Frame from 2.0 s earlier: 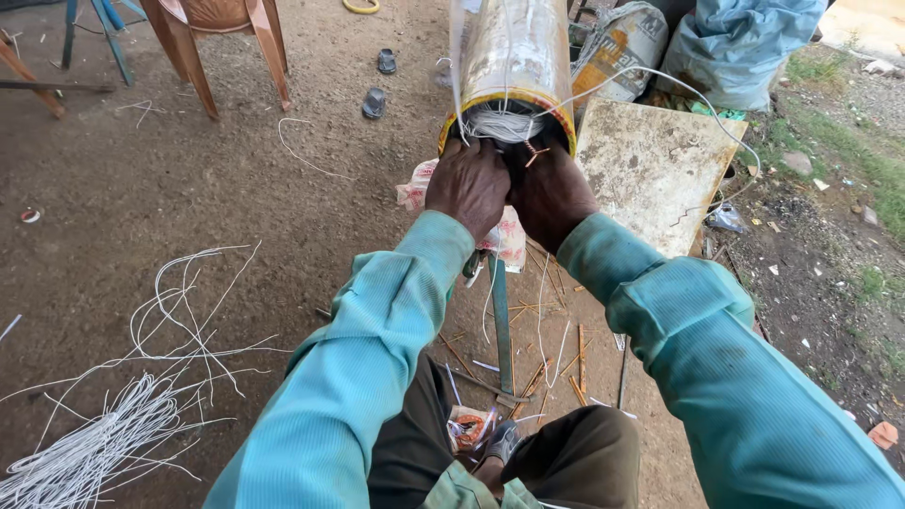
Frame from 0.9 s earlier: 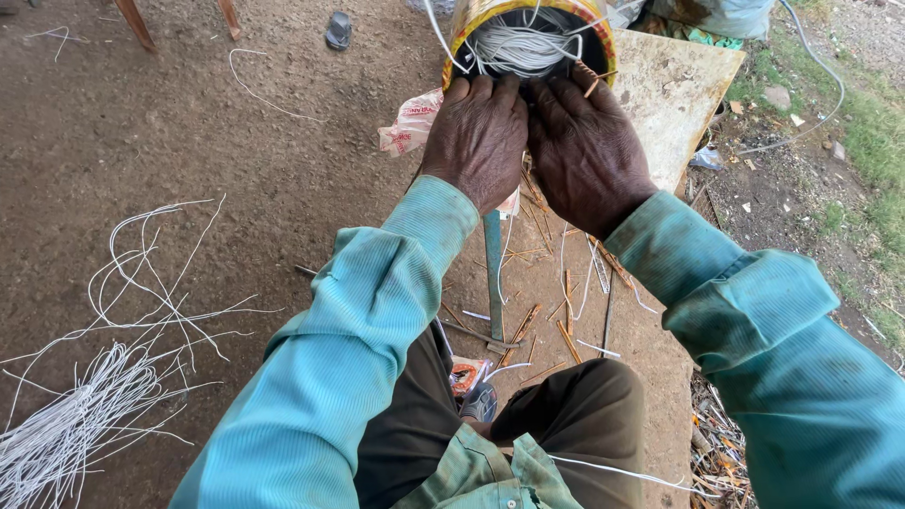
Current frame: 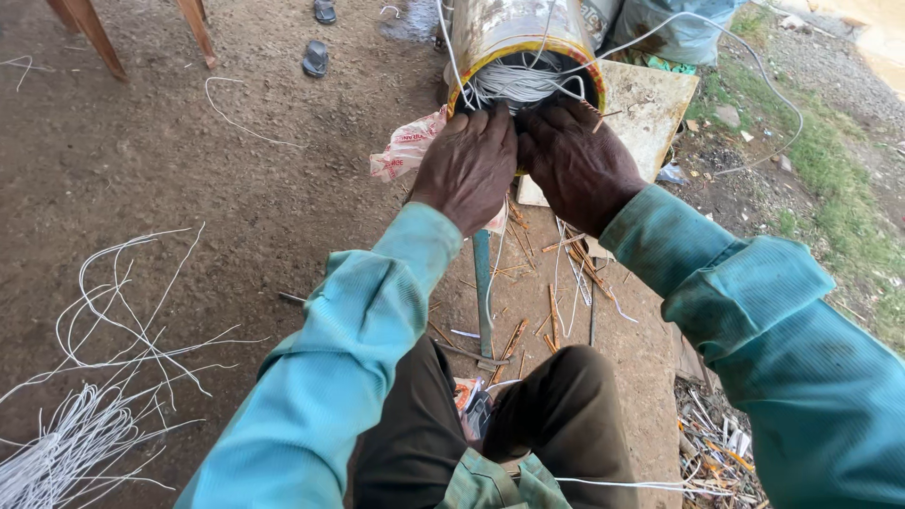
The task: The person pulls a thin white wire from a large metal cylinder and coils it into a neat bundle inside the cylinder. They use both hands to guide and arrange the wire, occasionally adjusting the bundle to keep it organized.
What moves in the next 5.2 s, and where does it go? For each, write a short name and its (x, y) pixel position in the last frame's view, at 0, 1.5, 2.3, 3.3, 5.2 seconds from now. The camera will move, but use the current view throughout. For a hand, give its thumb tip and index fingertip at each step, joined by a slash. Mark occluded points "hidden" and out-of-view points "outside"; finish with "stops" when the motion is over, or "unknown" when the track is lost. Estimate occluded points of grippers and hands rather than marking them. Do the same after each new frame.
coiled bundle of thin white wire: (516, 82) (474, 87) hidden (485, 76) hidden
left hand: (502, 156)/(501, 116) (463, 150)/(453, 150) (476, 143)/(456, 141) (470, 153)/(461, 129) (494, 148)/(491, 119)
right hand: (532, 165)/(526, 131) (494, 161)/(494, 125) (499, 159)/(499, 123) (500, 161)/(505, 139) (531, 183)/(512, 109)

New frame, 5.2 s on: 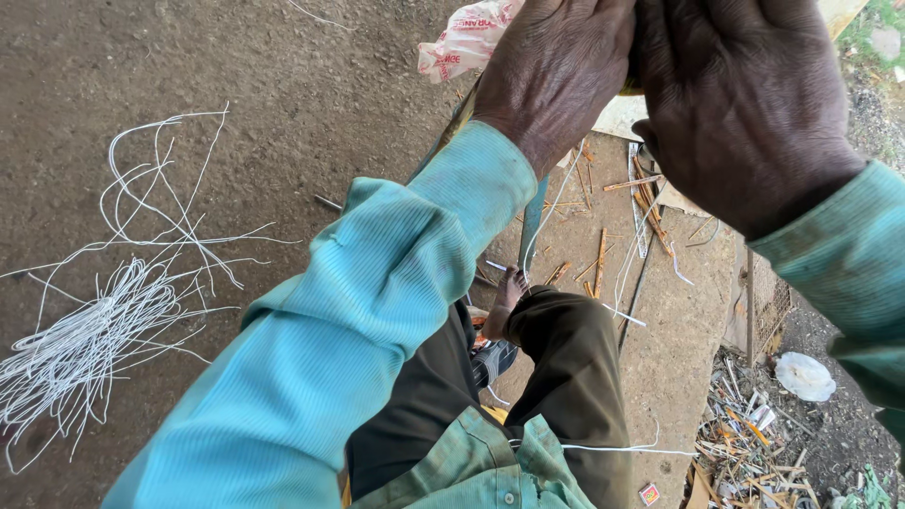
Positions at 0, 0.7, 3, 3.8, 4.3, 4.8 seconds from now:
left hand: (589, 44)/outside (566, 67)/(565, 28) unknown
right hand: (638, 104)/outside (643, 64)/outside (658, 79)/(657, 22) (632, 39)/outside (640, 66)/(638, 2) (629, 79)/(628, 25)

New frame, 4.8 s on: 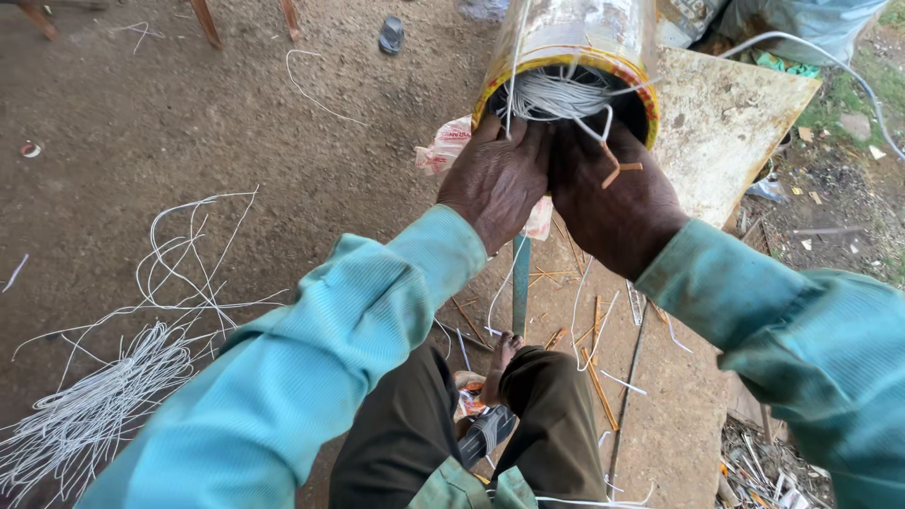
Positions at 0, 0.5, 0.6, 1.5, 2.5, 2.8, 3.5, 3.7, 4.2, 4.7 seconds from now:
coiled bundle of thin white wire: (557, 96) (596, 114) (613, 107) (621, 104) (549, 90) (545, 94) (534, 97) (531, 95) (535, 91) (527, 81)
left hand: (520, 181)/(522, 148) (556, 163)/(558, 110) (563, 163)/(569, 111) (584, 171)/(581, 128) (524, 175)/(536, 119) (532, 178)/(534, 123) (505, 191)/(517, 150) (507, 168)/(502, 151) (537, 135)/(523, 141) (537, 119)/(526, 132)
right hand: (570, 195)/(567, 156) (575, 232)/(569, 165) (584, 237)/(578, 180) (621, 226)/(639, 166) (565, 194)/(562, 138) (567, 203)/(563, 158) (545, 200)/(548, 163) (545, 206)/(550, 165) (554, 192)/(551, 149) (547, 165)/(533, 118)

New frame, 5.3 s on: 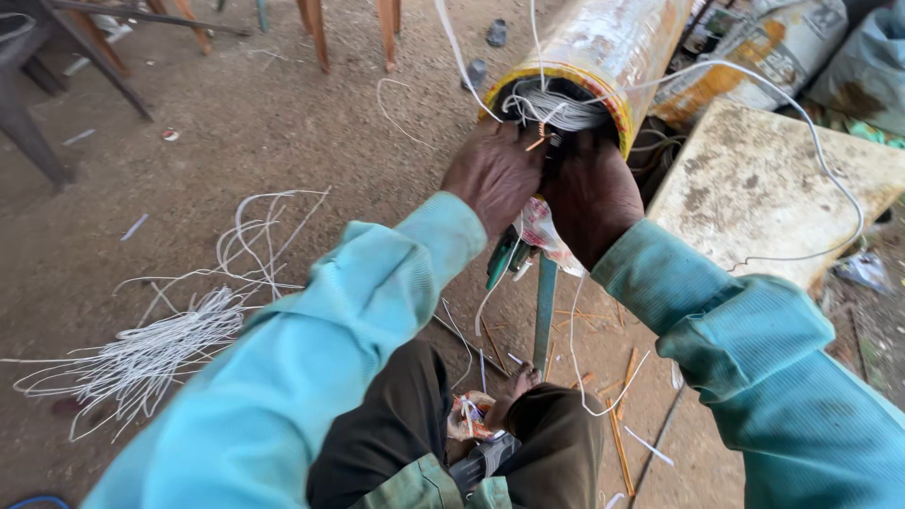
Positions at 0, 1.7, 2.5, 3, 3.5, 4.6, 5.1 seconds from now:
left hand: (529, 171)/(527, 159) (546, 160)/(543, 168) (547, 165)/(548, 159) (572, 148)/(594, 111) unknown
right hand: (561, 186)/(557, 150) (569, 193)/(571, 157) (565, 204)/(576, 148) (581, 220)/(580, 180) (622, 245)/(629, 209) (571, 210)/(585, 191) (563, 218)/(576, 195)

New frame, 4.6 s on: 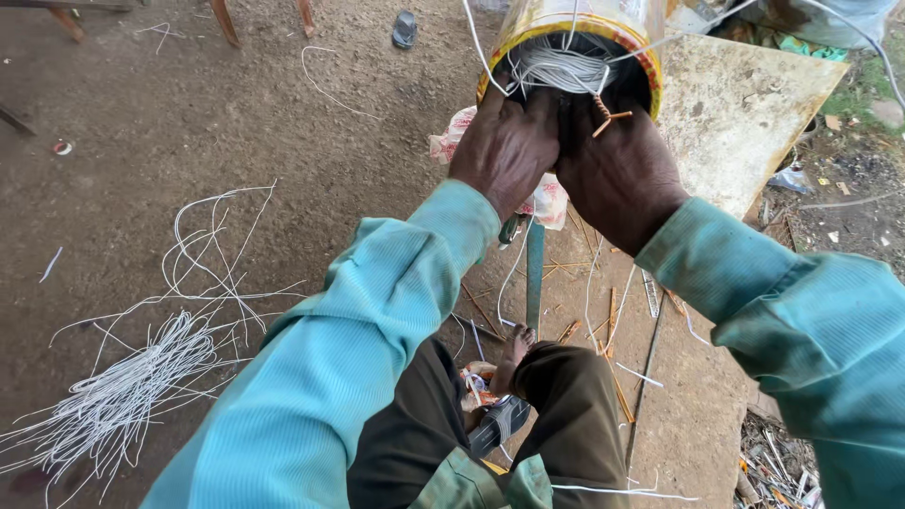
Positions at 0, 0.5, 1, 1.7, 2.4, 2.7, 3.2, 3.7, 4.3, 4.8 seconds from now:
coiled bundle of thin white wire: (560, 69) (560, 66) (567, 99) (567, 92) (546, 71) (559, 77) (570, 80) (568, 80) (555, 72) (551, 70)
left hand: (533, 131)/(529, 127) (538, 133)/(536, 114) (492, 248)/(495, 210) (537, 227)/(547, 207) (552, 229)/(538, 151) (558, 211)/(545, 140) (532, 181)/(535, 147) (535, 185)/(532, 136) (524, 157)/(547, 88) (525, 160)/(544, 91)
right hand: (572, 169)/(582, 146) (563, 178)/(571, 152) (580, 276)/(574, 224) (593, 262)/(579, 227) (566, 354)/(557, 330) (533, 451)/(530, 431) (523, 470)/(521, 451) (546, 439)/(539, 420) (548, 228)/(558, 158) (548, 213)/(560, 134)

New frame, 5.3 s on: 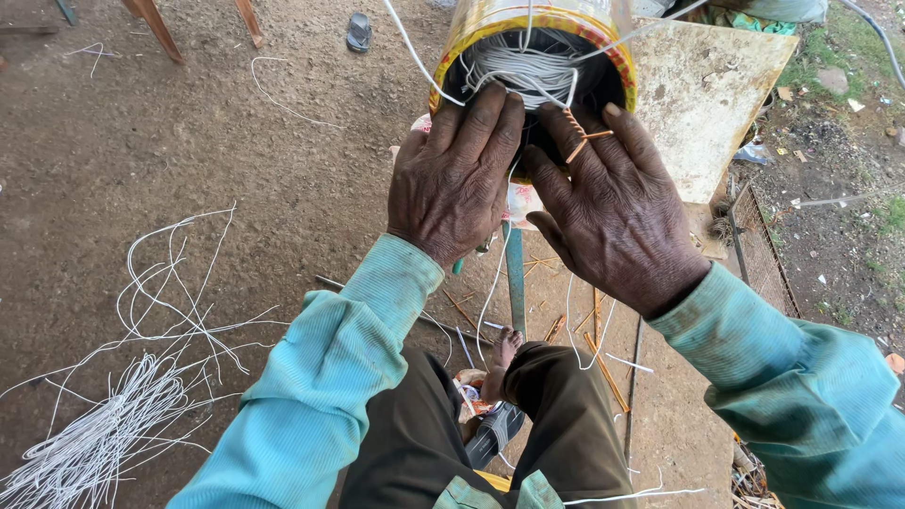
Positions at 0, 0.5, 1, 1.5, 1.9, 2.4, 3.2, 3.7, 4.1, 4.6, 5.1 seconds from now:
coiled bundle of thin white wire: (520, 72) (520, 67) (524, 85) (513, 68) (523, 65) (521, 65) (531, 59) (512, 65) (511, 64) (508, 71) (498, 68)
left hand: (504, 165)/(513, 96) (502, 161)/(511, 97) (498, 188)/(481, 177) (498, 172)/(495, 138) (498, 174)/(505, 113) (499, 156)/(496, 114) (508, 105)/(500, 118) (505, 101)/(501, 114) (493, 118)/(489, 111) (491, 120)/(484, 120) (502, 105)/(497, 108)
right hand: (535, 221)/(529, 148) (548, 196)/(541, 150) (552, 191)/(536, 149) (560, 180)/(532, 107) (552, 166)/(529, 104) (547, 155)/(526, 102) (554, 155)/(545, 143) (540, 158)/(519, 142) (535, 155)/(507, 136) (536, 158)/(510, 141) (519, 155)/(497, 123)

